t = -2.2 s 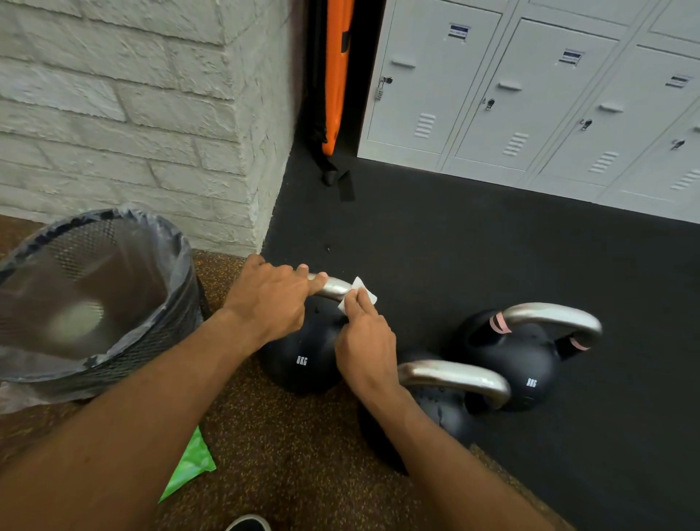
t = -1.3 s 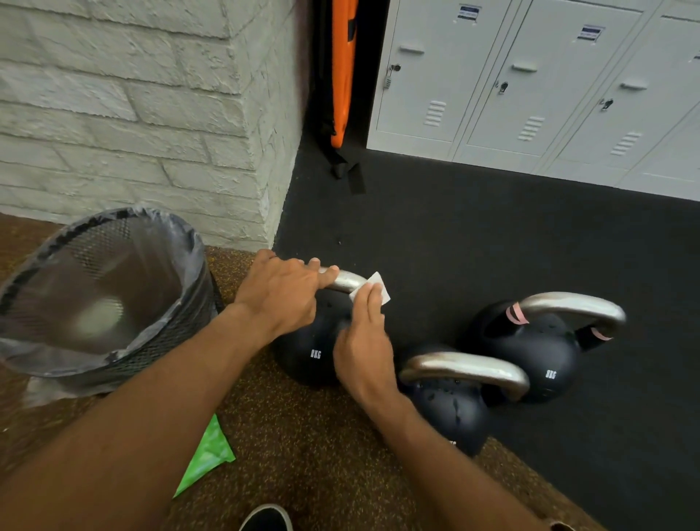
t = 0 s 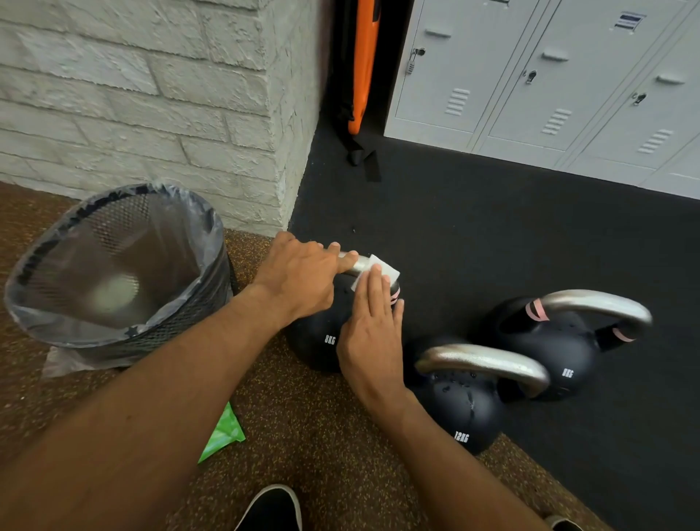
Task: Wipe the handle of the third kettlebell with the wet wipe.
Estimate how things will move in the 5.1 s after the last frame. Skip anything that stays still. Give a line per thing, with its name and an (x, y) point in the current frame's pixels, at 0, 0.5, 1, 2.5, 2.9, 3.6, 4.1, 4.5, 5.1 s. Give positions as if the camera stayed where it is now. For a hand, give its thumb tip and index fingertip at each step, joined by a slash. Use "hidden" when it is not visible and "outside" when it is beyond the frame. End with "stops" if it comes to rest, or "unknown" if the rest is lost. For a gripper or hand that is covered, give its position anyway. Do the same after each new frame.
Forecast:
white wet wipe: (378, 272) (386, 269) (367, 257) (358, 264) (384, 279) (358, 259) (366, 262) (363, 259) (292, 214)
left hand: (331, 266)/(359, 239) (329, 270)/(356, 242) (327, 271)/(354, 243) (327, 272)/(354, 241) (329, 269)/(356, 237) (342, 263)/(345, 216) (356, 273)/(364, 247) (352, 263)/(357, 253) (277, 219)/(280, 223)
right hand: (356, 317)/(368, 269) (399, 270)/(373, 264) (383, 259)/(360, 267) (373, 271)/(358, 246) (391, 306)/(379, 270) (367, 268)/(351, 254) (421, 268)/(402, 250) (374, 309)/(383, 257) (367, 322)/(375, 261)

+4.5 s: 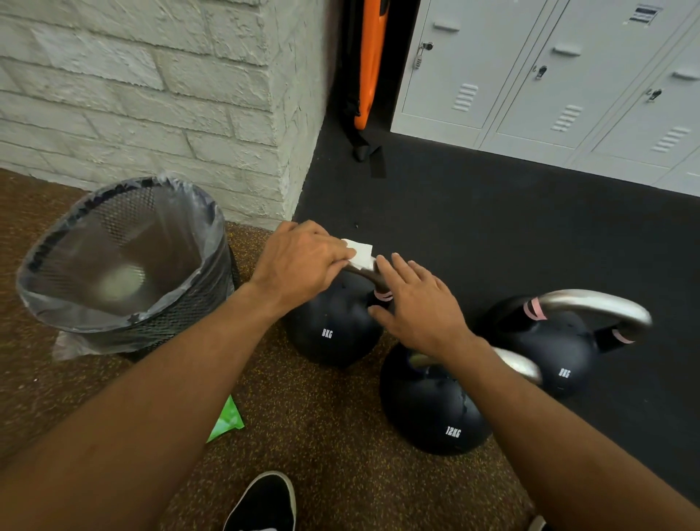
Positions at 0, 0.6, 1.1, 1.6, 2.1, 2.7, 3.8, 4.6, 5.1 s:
white wet wipe: (359, 254) (290, 209) (298, 250) (294, 255) (298, 252) (323, 244) (309, 246) (311, 263) (316, 270)
left hand: (348, 258)/(354, 248) (276, 213)/(278, 217) (287, 265)/(293, 232) (283, 265)/(290, 234) (286, 256)/(299, 232) (309, 239)/(313, 255) (299, 260)/(303, 230) (301, 285)/(297, 243) (308, 302)/(300, 262)
right hand: (369, 304)/(379, 253) (362, 316)/(372, 257) (368, 319)/(372, 259) (368, 320)/(371, 258) (371, 318)/(372, 258) (372, 318)/(372, 257) (375, 320)/(373, 258) (371, 318)/(374, 256) (371, 316)/(374, 254)

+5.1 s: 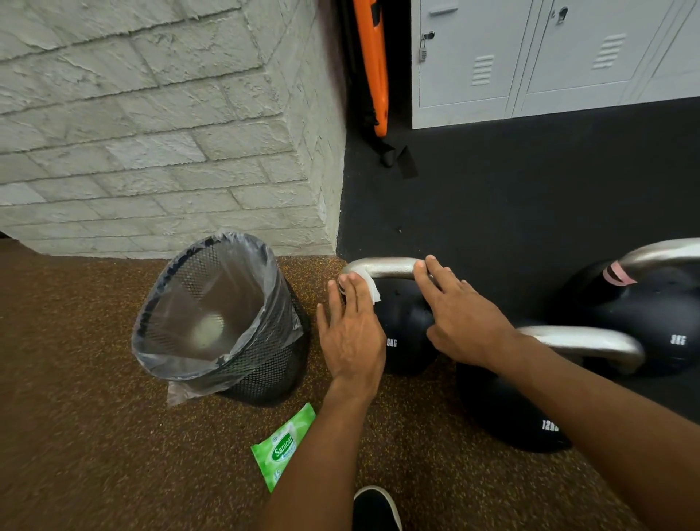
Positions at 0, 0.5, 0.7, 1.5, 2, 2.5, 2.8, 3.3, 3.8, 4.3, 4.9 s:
white wet wipe: (366, 285) (366, 284) (369, 285) (384, 258) (382, 257) (391, 270) (391, 275) (394, 280) (409, 286) (414, 275) (391, 262)
left hand: (365, 316)/(349, 280) (365, 311)/(349, 276) (367, 316)/(351, 282) (371, 255)/(376, 253) (369, 252)/(385, 256) (378, 277)/(382, 250) (381, 288)/(380, 260) (384, 306)/(381, 266) (396, 312)/(401, 271) (410, 304)/(418, 268) (378, 253)/(399, 253)
right hand: (429, 319)/(418, 257) (432, 317)/(418, 258) (428, 316)/(418, 258) (433, 320)/(418, 260) (433, 320)/(418, 259) (433, 319)/(420, 259) (433, 320)/(419, 260) (432, 315)/(419, 258) (447, 294)/(453, 253) stops

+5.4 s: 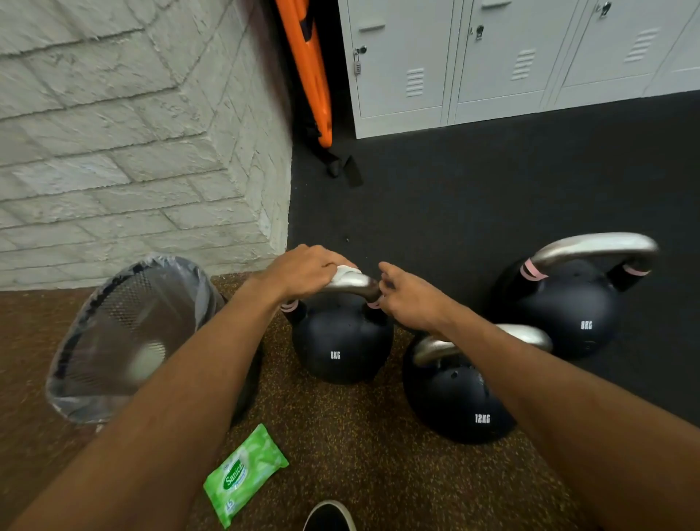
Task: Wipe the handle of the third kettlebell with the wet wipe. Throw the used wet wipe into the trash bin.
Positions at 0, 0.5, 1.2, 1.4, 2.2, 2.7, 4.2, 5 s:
white wet wipe: (343, 275) (311, 246) (304, 271) (263, 258) (108, 355) (112, 364) hidden hidden
left hand: (331, 265)/(356, 270) (292, 243)/(296, 228) (292, 261)/(297, 246) (231, 252)/(246, 233) (70, 374)/(79, 334) (81, 380)/(74, 370) (7, 506)/(30, 475) (198, 423)/(187, 372)
right hand: (375, 303)/(383, 262) (346, 266)/(353, 236) (324, 268)/(308, 258) (285, 254)/(279, 242) (140, 345)/(126, 323) (139, 346)/(137, 336) outside/(65, 462) (276, 430)/(274, 349)

